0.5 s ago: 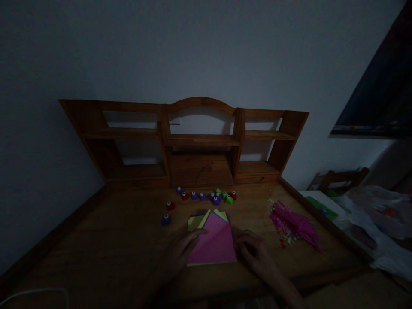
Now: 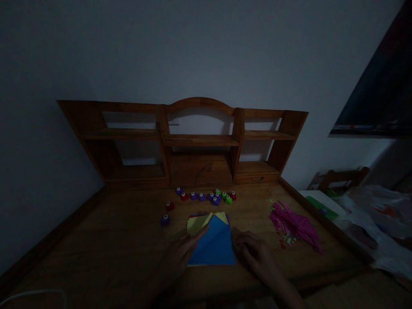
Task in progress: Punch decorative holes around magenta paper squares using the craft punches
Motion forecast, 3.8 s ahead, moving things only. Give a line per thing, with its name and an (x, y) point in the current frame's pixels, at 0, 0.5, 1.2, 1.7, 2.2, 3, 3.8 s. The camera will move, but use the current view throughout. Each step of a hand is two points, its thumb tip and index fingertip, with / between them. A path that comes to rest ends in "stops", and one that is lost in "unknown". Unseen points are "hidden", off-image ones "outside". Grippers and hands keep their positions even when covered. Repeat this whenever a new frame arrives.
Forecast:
left hand: (195, 244)/(205, 228) (195, 244)/(202, 225) (191, 247)/(199, 226) (202, 259)/(215, 243) (206, 262)/(213, 246) (197, 236)/(201, 229) (194, 230)/(197, 226)
right hand: (242, 245)/(237, 248) (242, 245)/(237, 249) (243, 246)/(238, 248) (244, 246)/(239, 249) (245, 245)/(240, 249) (233, 259)/(228, 242) (220, 263)/(220, 238)

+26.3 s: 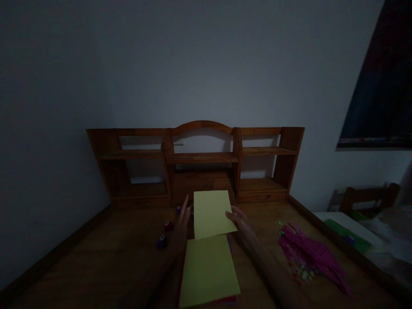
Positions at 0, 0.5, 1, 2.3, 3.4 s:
left hand: (188, 209)/(188, 197) (195, 213)/(192, 198) (196, 216)/(194, 200) (207, 229)/(205, 208) (207, 228)/(203, 206)

